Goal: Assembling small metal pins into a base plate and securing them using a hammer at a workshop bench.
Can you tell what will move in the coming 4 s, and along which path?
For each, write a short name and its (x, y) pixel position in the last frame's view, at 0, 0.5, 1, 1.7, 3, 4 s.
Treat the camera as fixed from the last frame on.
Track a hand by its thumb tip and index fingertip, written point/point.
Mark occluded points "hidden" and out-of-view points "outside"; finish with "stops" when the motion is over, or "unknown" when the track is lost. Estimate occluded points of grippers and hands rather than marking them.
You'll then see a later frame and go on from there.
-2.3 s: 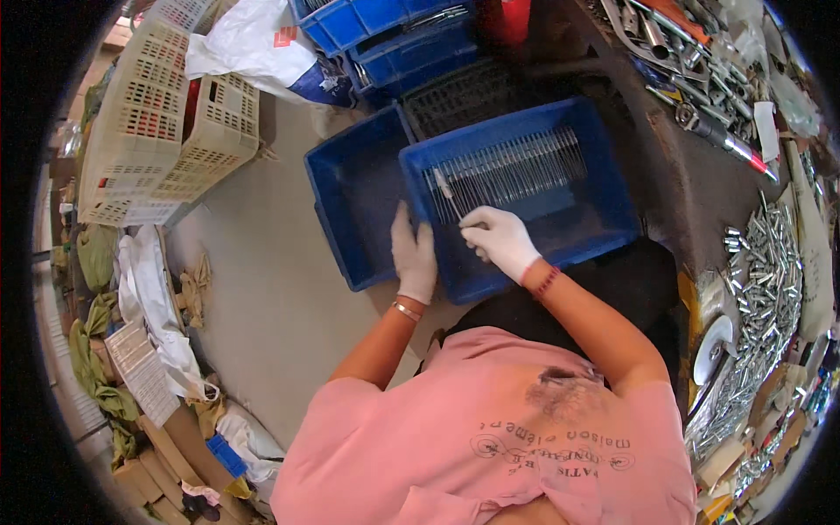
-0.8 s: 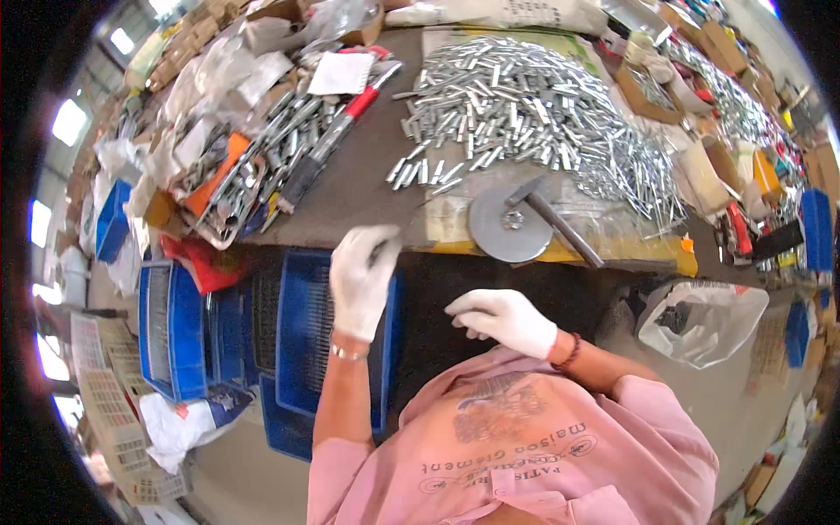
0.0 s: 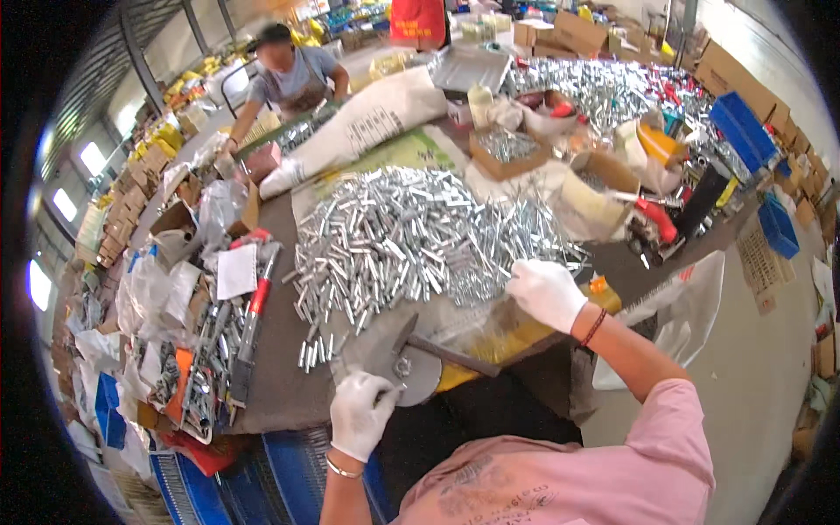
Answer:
right hand: (516, 295)/(517, 298) (431, 377)/(427, 375) (437, 370)/(438, 370) (430, 376)/(425, 375) (479, 305)/(481, 303) (413, 377)/(411, 376)

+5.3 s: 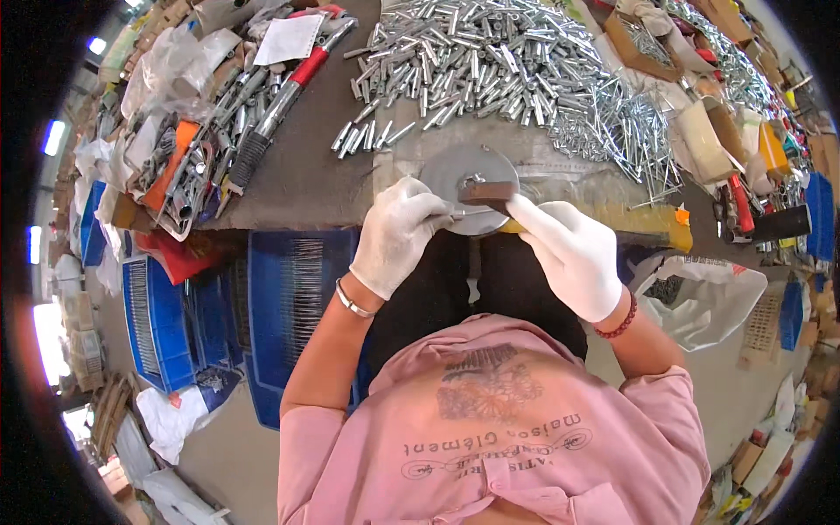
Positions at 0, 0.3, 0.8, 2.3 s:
hammer with dark handle: (504, 197) (498, 191) (519, 184) hidden
short silver metal socket: (451, 214) (453, 221) (454, 221) (321, 356)
thin metal rod: (480, 213) (486, 216) (480, 242) (334, 358)
left hand: (447, 223)/(446, 216) (445, 227)/(444, 219) (439, 226)/(443, 206) (321, 384)/(304, 389)
right hand: (521, 238)/(498, 203) (519, 216)/(501, 186) (502, 261)/(502, 252) (335, 361)/(334, 357)

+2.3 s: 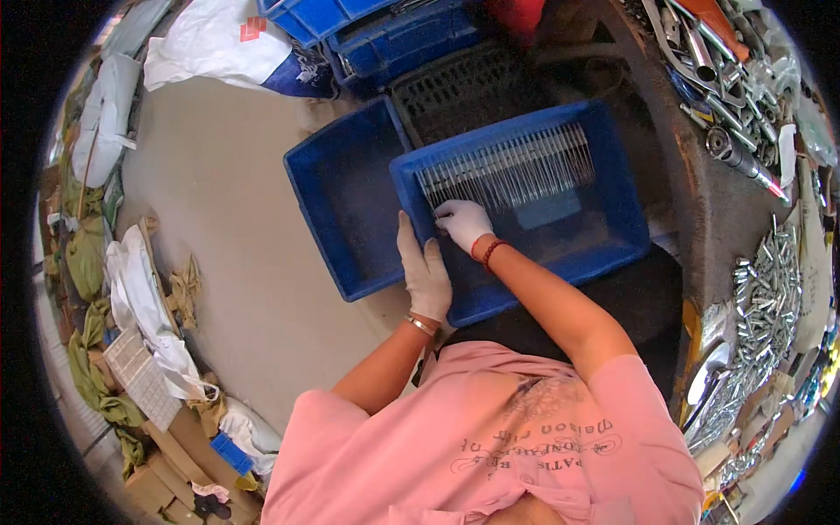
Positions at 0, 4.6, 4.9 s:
right hand: (437, 220)/(437, 213) outside unknown

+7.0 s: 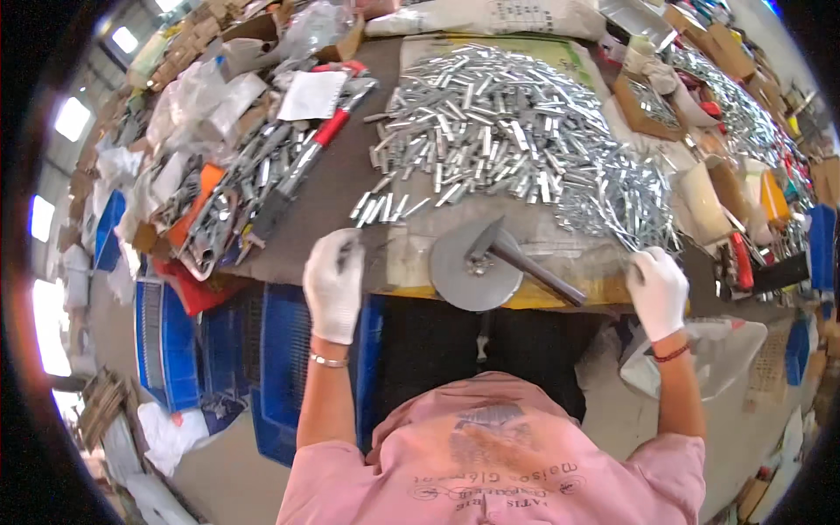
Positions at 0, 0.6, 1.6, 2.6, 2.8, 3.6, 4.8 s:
short silver metal socket: (360, 206) (377, 212) (477, 288) (475, 293) (475, 296) (484, 294) (499, 307)
thin metal rod: (627, 248) (487, 285) (489, 281) (481, 297) (480, 298) (481, 285) (477, 279)
left hand: (357, 246)/(353, 234) (381, 225)/(378, 205) (455, 296)/(451, 286) (457, 284)/(456, 270) (458, 284)/(456, 271) (451, 289)/(449, 275) (452, 285)/(450, 277)
right hand: (636, 269)/(635, 266) (509, 290)/(498, 283) (511, 295)/(513, 294) (502, 304)/(499, 302) (501, 305)/(499, 302) (501, 294)/(505, 293) (498, 283)/(502, 282)

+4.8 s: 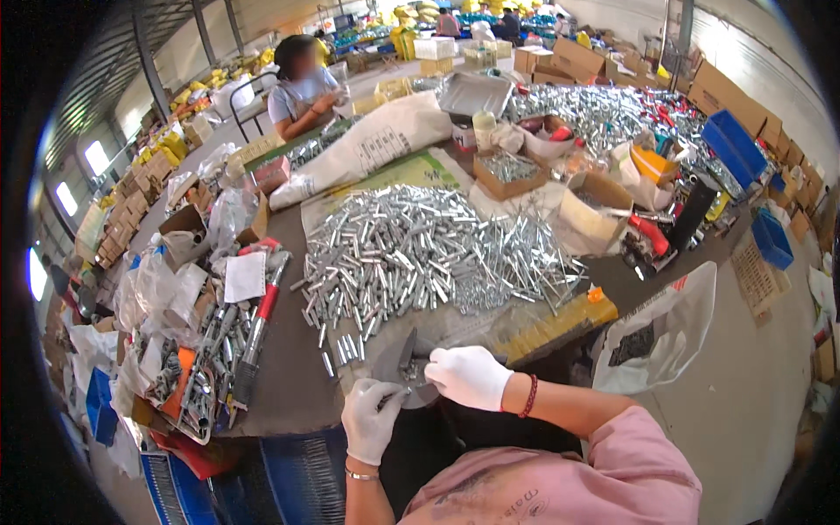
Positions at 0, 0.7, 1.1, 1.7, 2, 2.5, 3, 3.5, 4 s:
right hand: (438, 381)/(441, 379) (447, 377)/(444, 377) (439, 382)/(435, 382) (433, 390)/(431, 389) (482, 315)/(481, 316) (488, 316)/(486, 313) (431, 382)/(430, 381) (413, 403)/(423, 402) (612, 231)/(621, 210)

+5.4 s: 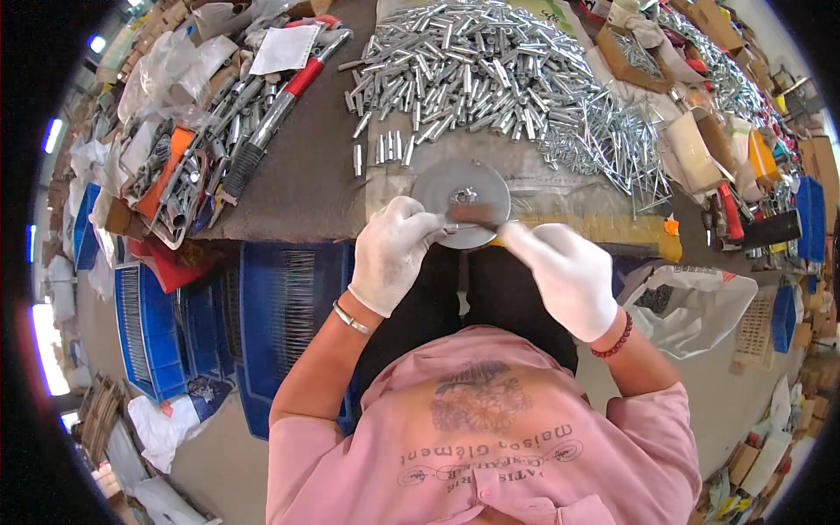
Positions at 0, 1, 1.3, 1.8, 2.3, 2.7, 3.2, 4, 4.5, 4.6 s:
hammer with dark handle: (492, 220) (506, 184) stops
short silver metal socket: (446, 228) (445, 233) (438, 235) (298, 310) hidden hidden hidden hidden hidden hidden
thin metal rod: (472, 227) (466, 272) (457, 268) (327, 322) hidden hidden hidden hidden hidden hidden
short silver metal socket: (357, 160) (357, 160) (357, 160) (357, 160) (357, 160) (357, 160) (357, 160) (448, 224) (454, 216) (455, 215)
left hand: (437, 236)/(438, 223) (436, 255)/(421, 215) (446, 260)/(419, 220) (306, 311)/(301, 301) (305, 263)/(297, 259) (281, 269)/(278, 272) (327, 169)/(313, 148) (442, 233)/(449, 225) (442, 226)/(439, 218) (444, 222)/(442, 215)
right hand: (533, 257)/(499, 229) (478, 296)/(471, 285) (473, 299)/(463, 286) (530, 204)/(515, 178) (542, 215)/(528, 189) (531, 228)/(515, 203) (490, 239)/(477, 227) (579, 183)/(578, 179) (498, 226)/(501, 228) (498, 223)/(502, 224)

